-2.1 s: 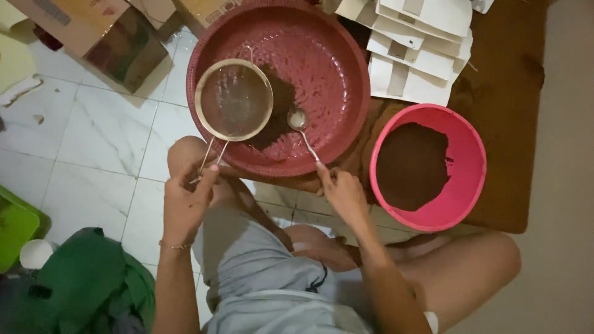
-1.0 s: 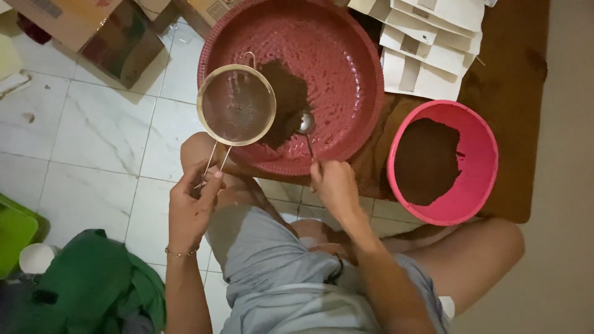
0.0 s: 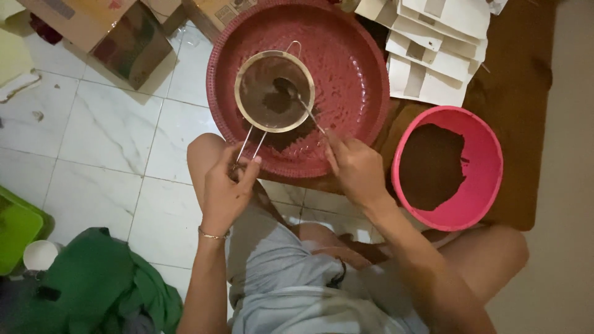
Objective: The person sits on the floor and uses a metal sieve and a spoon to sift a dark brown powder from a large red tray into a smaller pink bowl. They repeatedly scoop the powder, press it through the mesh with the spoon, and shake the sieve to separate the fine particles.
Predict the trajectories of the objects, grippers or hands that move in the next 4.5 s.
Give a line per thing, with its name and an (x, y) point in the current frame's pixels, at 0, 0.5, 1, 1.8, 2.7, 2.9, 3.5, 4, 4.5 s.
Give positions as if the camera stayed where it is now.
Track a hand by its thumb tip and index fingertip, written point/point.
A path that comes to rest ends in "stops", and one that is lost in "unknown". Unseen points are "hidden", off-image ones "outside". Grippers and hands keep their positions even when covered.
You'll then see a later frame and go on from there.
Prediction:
round metal sieve: (275, 91) (250, 81) (256, 90) (270, 90) (274, 93) (275, 94) (259, 89) (261, 92) (312, 92)
metal spoon: (303, 105) (340, 97) (327, 117) (317, 92) (312, 98) (312, 99) (343, 120) (321, 148) (321, 148)
left hand: (258, 160)/(248, 145) (241, 153)/(233, 140) (245, 159)/(237, 144) (257, 159)/(247, 143) (259, 159)/(249, 145) (258, 160)/(249, 145) (245, 157)/(234, 143) (242, 160)/(237, 144) (277, 162)/(271, 144)
right hand: (328, 142)/(329, 135) (354, 129)/(348, 127) (346, 139)/(337, 141) (338, 139)/(334, 124) (335, 140)/(331, 126) (336, 140)/(331, 125) (368, 151)/(359, 146) (324, 182)/(350, 157) (413, 228)/(405, 191)

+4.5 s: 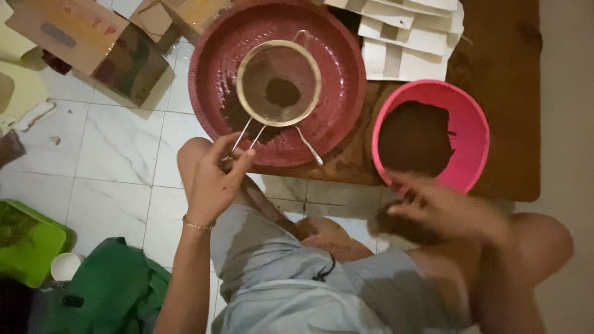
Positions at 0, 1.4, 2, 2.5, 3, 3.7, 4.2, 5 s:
round metal sieve: (278, 83) (478, 113) (474, 106) (463, 114) (454, 111) (451, 132) (466, 122) (490, 131)
left hand: (251, 154)/(247, 138) (404, 133)/(409, 109) (396, 127)/(402, 103) (389, 133)/(391, 108) (378, 137)/(383, 114) (379, 148)/(379, 126) (390, 146)/(393, 124) (412, 147)/(417, 126)
right hand: (393, 207)/(386, 173) (532, 118)/(522, 84) (508, 107)/(514, 83) (498, 109)/(506, 79) (518, 126)/(511, 81) (513, 140)/(506, 87) (516, 132)/(516, 94) (530, 133)/(534, 103)

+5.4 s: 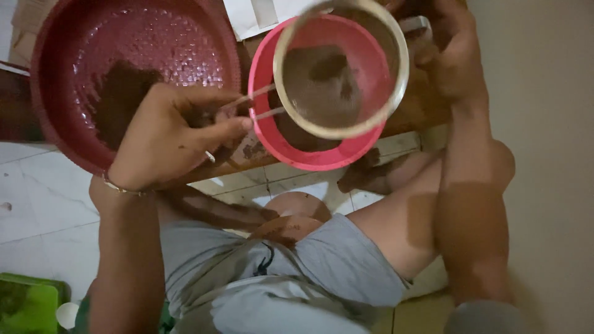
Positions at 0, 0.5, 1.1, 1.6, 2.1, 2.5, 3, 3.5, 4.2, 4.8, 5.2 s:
round metal sieve: (341, 67) (325, 65) (297, 68) (330, 86) (328, 90) (327, 87) (320, 89) (318, 96) stops
left hand: (248, 133)/(254, 105) (245, 138)/(245, 113) (287, 162)/(274, 134) (331, 208)/(304, 154) (281, 211)/(272, 164) (269, 225)/(258, 180) (278, 217)/(289, 204) (278, 209)/(284, 201) (279, 213)/(289, 206) (280, 211)/(287, 208) (284, 215)/(286, 208)
right hand: (403, 57)/(395, 4) (406, 47)/outside (348, 145)/(342, 135) (332, 172)/(325, 168) (351, 161)/(341, 166) (339, 165)/(350, 132) (331, 162)/(344, 134) (330, 158)/(341, 134) (333, 155)/(342, 136) stops

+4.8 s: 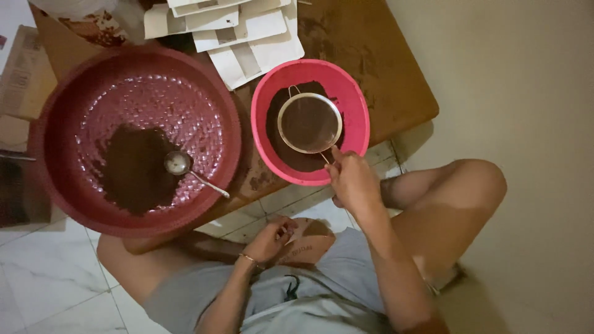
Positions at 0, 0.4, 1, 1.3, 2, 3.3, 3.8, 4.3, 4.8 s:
round metal sieve: (310, 122) (311, 123) (333, 87) (334, 93) (332, 115) (319, 109) (315, 99) (309, 98) (300, 102)
left hand: (289, 234)/(296, 230) (293, 237)/(294, 231) (299, 239)/(300, 232) (318, 200)/(297, 183) (324, 188)/(321, 185) (269, 175)/(267, 189) (270, 152)/(257, 136) (255, 147)/(245, 137) (240, 148)/(227, 137)
right hand: (330, 167)/(334, 152) (331, 167)/(335, 151) (360, 165)/(363, 136) (319, 173)/(343, 141) (327, 184)/(330, 155) (346, 67)/(336, 73) (346, 64)/(341, 73) (342, 69)/(334, 57) (339, 83)/(332, 48)

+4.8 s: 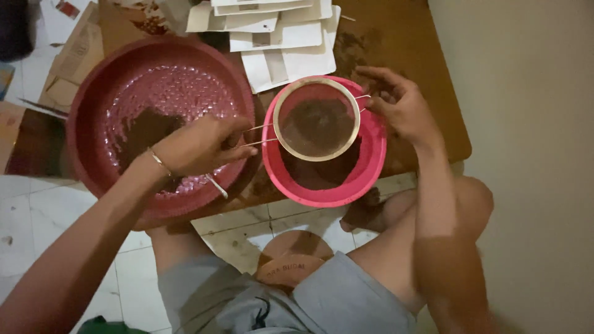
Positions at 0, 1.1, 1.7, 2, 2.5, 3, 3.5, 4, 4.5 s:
round metal sieve: (316, 119) (318, 111) (319, 115) (315, 108) (314, 108) (313, 119) (314, 123) (312, 127) (303, 116)
left hand: (247, 154)/(237, 141) (248, 149)/(244, 137) (245, 148)/(240, 136) (244, 150)/(242, 135) (242, 147)/(235, 135) (241, 150)/(237, 139) (243, 152)/(237, 144) (240, 160)/(234, 148) (238, 161)/(231, 154)
right hand: (361, 107)/(362, 69) (362, 113)/(361, 63) (362, 114)/(361, 66) (367, 116)/(360, 68) (363, 119)/(360, 68) (365, 123)/(364, 70) (363, 122)/(360, 72) (357, 124)/(357, 72) (355, 120)/(356, 66)

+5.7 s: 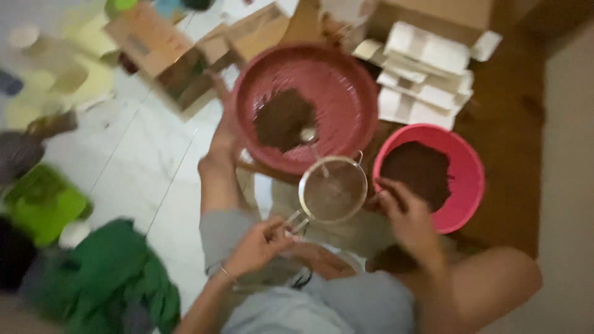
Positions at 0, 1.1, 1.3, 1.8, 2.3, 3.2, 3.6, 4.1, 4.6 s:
round metal sieve: (332, 190) (274, 68) (261, 59) (260, 66) (273, 82) (265, 70) (264, 71) (271, 84) (265, 72)
metal spoon: (316, 153) (316, 168) (318, 154) (308, 132) (316, 127) (316, 115) (300, 126) (290, 92) (314, 105)
left hand: (297, 242)/(293, 240) (245, 112)/(246, 108) (238, 105)/(240, 103) (237, 108)/(238, 106) (241, 110)/(240, 112) (233, 103)/(237, 105) (231, 101)/(234, 104) (231, 105)/(236, 109) (230, 99)/(235, 106)
right hand: (388, 193)/(383, 181) (320, 190)/(322, 186) (323, 180)/(323, 177) (317, 151)/(315, 147) (329, 147)/(322, 144) (323, 134)/(323, 126) (316, 139)/(311, 136) (305, 116)/(303, 102) (321, 122)/(320, 116)

